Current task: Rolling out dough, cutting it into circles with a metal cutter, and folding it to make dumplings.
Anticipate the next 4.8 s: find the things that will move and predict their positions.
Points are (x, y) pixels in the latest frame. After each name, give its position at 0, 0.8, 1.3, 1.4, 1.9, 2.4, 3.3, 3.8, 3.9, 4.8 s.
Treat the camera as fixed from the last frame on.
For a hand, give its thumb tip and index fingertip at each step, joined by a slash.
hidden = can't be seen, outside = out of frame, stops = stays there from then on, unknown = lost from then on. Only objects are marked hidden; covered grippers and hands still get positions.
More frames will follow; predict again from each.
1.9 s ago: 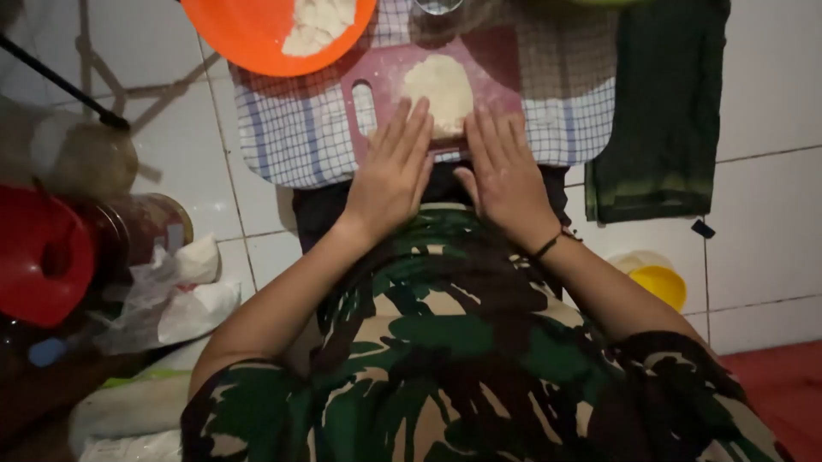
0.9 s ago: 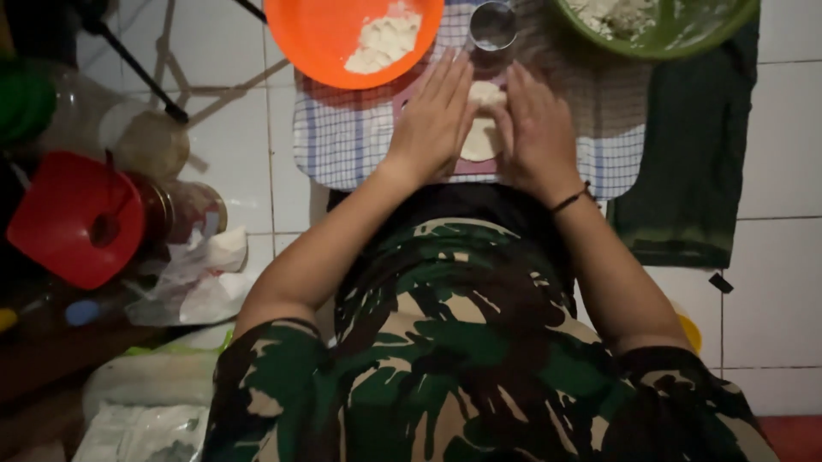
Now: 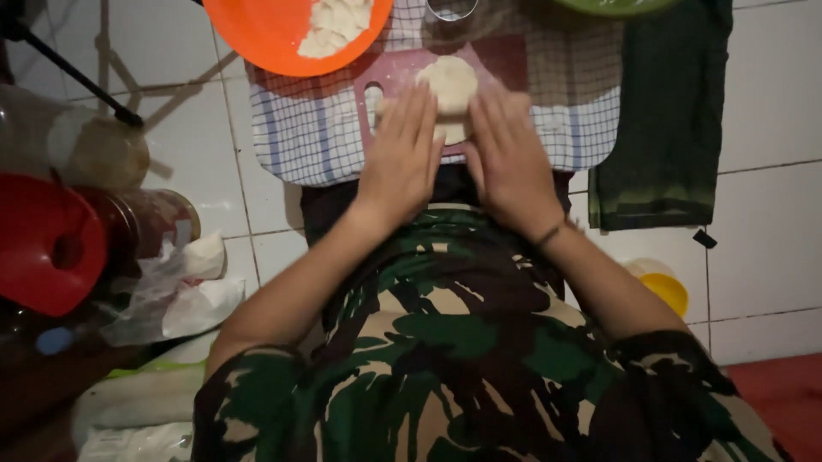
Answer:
wooden rolling pin: (453, 108) (457, 112) (454, 83) (456, 104) (456, 117) (457, 118) (454, 95) (458, 114) (458, 98) (462, 90)
left hand: (444, 140)/(431, 95) (443, 158)/(437, 115) (449, 102)/(428, 53) (445, 147)/(432, 100) (441, 126)/(422, 77) (444, 132)/(422, 78) (446, 87)/(420, 31) (451, 125)/(425, 68) (451, 95)/(426, 38) (458, 114)/(434, 60)
right hand: (462, 148)/(474, 98) (471, 164)/(476, 118) (462, 103)/(473, 49) (465, 146)/(479, 96) (470, 124)/(484, 74) (469, 125)/(488, 72) (467, 88)/(485, 38) (463, 127)/(487, 68) (468, 99)/(488, 46) (464, 111)/(482, 55)

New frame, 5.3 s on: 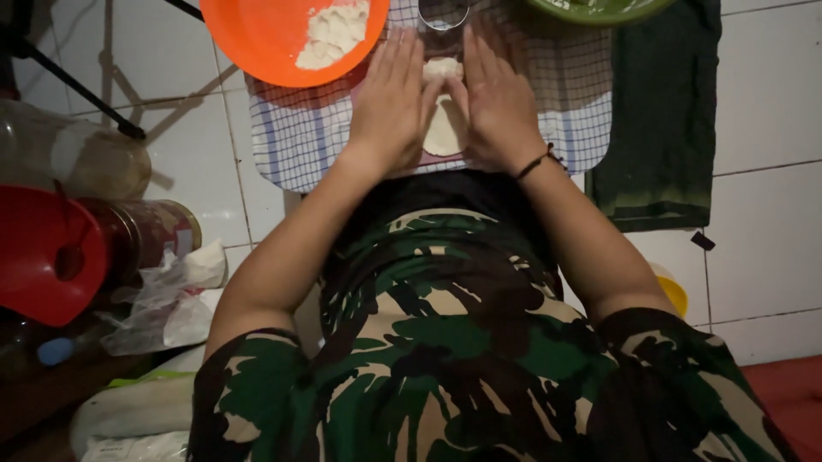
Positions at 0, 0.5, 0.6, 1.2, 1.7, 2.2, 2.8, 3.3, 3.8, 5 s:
wooden rolling pin: (443, 69) (450, 126) (451, 128) (535, 77) (543, 60) (559, 74) stops
round metal cutter: (443, 14) (443, 14) (443, 14) (443, 14) (443, 14) (443, 14) (457, 64) (451, 93) (449, 96) (449, 100)
left hand: (441, 84)/(417, 40) (444, 183)/(432, 132) (430, 161)/(421, 117) (443, 151)/(435, 95) (443, 144)/(436, 108) (430, 113)/(432, 86) (402, 84)/(410, 60) (416, 84)/(418, 66) (416, 87)/(419, 71) (431, 89)/(432, 80)
right hand: (449, 81)/(470, 29) (479, 159)/(484, 117) (481, 134)/(484, 95) (567, 114)/(573, 87) (570, 99)/(577, 76) (451, 66)/(468, 1) (448, 95)/(473, 18) (448, 129)/(466, 52) (447, 131)/(462, 57) (478, 82)/(474, 67)

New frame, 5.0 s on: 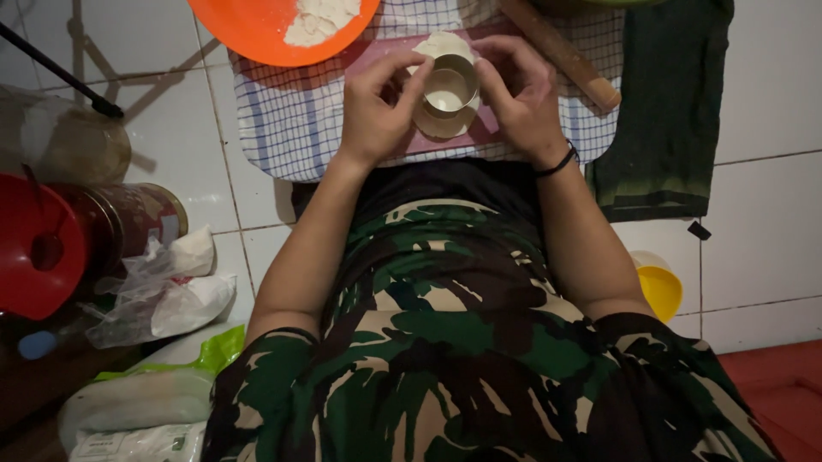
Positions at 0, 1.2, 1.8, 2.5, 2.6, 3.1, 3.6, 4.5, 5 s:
left hand: (427, 73)/(429, 63) (426, 76)/(430, 83) (424, 72)/(429, 86) (428, 74)/(428, 72) (435, 73)/(433, 65) (434, 77)/(435, 84) (444, 76)/(438, 76) (457, 70)/(451, 72) (458, 71)/(450, 76)
right hand: (478, 67)/(474, 50) (467, 74)/(467, 77) (510, 51)/outside (481, 75)/(470, 62) (472, 84)/(467, 67) (469, 81)/(471, 84) (463, 96)/(469, 83) (448, 120)/(448, 126) (452, 118)/(452, 125)

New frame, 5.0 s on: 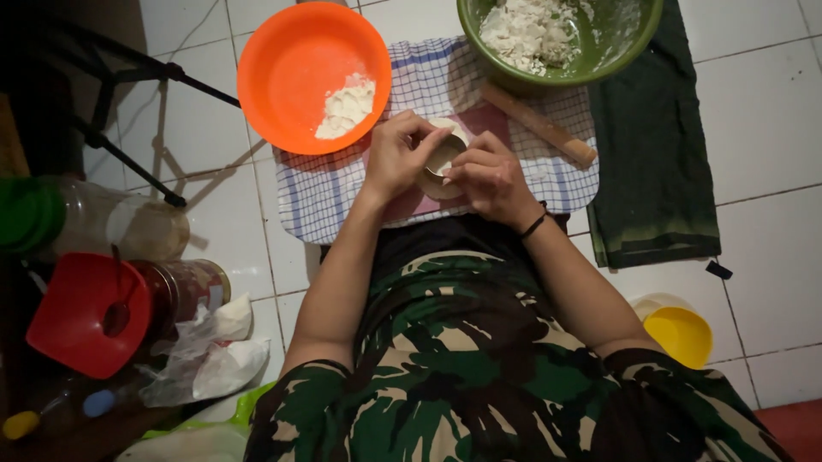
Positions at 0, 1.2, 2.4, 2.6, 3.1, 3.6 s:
round metal cutter: (443, 158) (443, 157) (447, 156) (474, 129) (476, 127) (440, 92)
left hand: (448, 134)/(442, 139) (446, 133)/(438, 141) (406, 134)/(412, 126) (424, 149)/(424, 131) (442, 168)/(431, 148) (428, 157)/(430, 141)
right hand: (446, 173)/(447, 178) (442, 174)/(442, 180) (447, 183)/(447, 125) (455, 156)/(483, 98) (457, 152)/(491, 96) (424, 122)/(443, 60)

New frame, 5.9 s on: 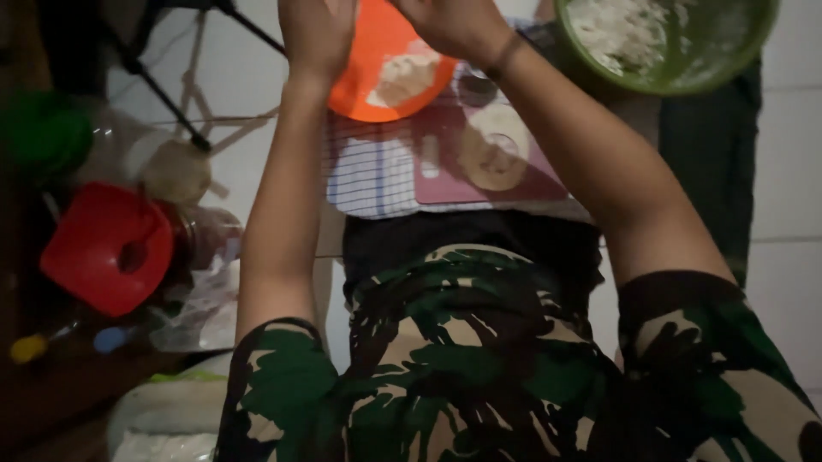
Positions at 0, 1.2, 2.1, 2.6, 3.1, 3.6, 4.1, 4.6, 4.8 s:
piece of pale dough: (495, 148) (488, 151) (489, 141) (487, 136) (504, 139) (490, 119) (504, 125) (503, 129) (499, 138)
left hand: (375, 18)/outside (481, 159)/(482, 106) (473, 169)/(474, 123) (490, 157)/(487, 138) (494, 144)/(493, 128) (495, 133)/(477, 95) (492, 137)/(502, 107) (494, 136)/(495, 117) (491, 140)/(483, 113)
right hand: outside/(417, 8) (502, 140)/(501, 111) (509, 163)/(507, 119) (514, 146)/(507, 130) (503, 161)/(505, 121) (511, 130)/(513, 114) (506, 136)/(517, 110) (513, 127)/(514, 112) (501, 139)/(505, 127)

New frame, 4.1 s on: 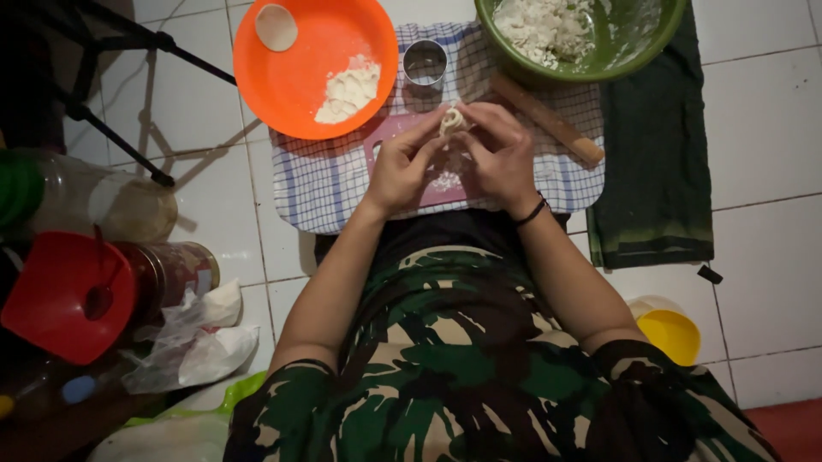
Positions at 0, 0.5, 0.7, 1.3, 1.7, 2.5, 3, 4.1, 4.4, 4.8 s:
piece of pale dough: (452, 123) (452, 127) (449, 136) (440, 131) (447, 146) (447, 129) (453, 120) (457, 110) (453, 112) (452, 128)
left hand: (440, 136)/(444, 106) (440, 135)/(438, 117) (440, 139)/(427, 114) (448, 139)/(437, 107) (443, 138)/(439, 125) (437, 127)/(430, 111) (443, 121)/(434, 104) (450, 129)/(443, 112) (453, 133)/(449, 110) (449, 144)/(448, 118)
right hand: (453, 134)/(457, 108) (457, 125)/(456, 109) (448, 137)/(450, 126) (442, 149)/(448, 112) (448, 148)/(455, 140) (454, 136)/(463, 118) (457, 123)/(468, 101) (454, 127)/(467, 92) (448, 129)/(455, 99) (448, 135)/(450, 109)

